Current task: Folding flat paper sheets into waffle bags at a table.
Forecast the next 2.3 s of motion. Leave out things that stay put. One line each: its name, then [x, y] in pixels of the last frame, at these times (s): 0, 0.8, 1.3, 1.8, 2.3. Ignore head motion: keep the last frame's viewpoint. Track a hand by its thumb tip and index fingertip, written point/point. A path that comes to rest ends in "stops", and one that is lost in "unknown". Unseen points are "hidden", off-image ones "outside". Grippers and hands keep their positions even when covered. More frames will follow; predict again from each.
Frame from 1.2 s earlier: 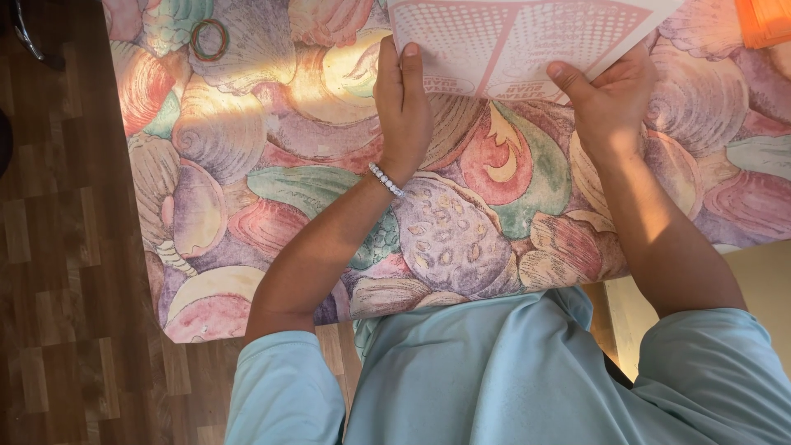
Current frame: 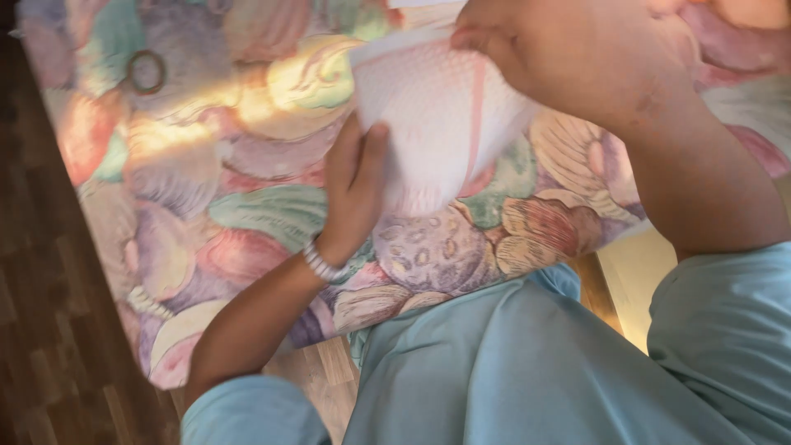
pink and white printed waffle paper sheet: [435, 117] [454, 178] stops
left hand: [378, 128]/[384, 142] [378, 124]/[382, 122] [379, 124]/[383, 123] [368, 121]/[380, 114] [365, 125]/[380, 124]
right hand: [463, 34]/[462, 37] [421, 120]/[433, 119] [436, 104]/[432, 108] [449, 94]/[446, 106] [454, 109]/[422, 111]

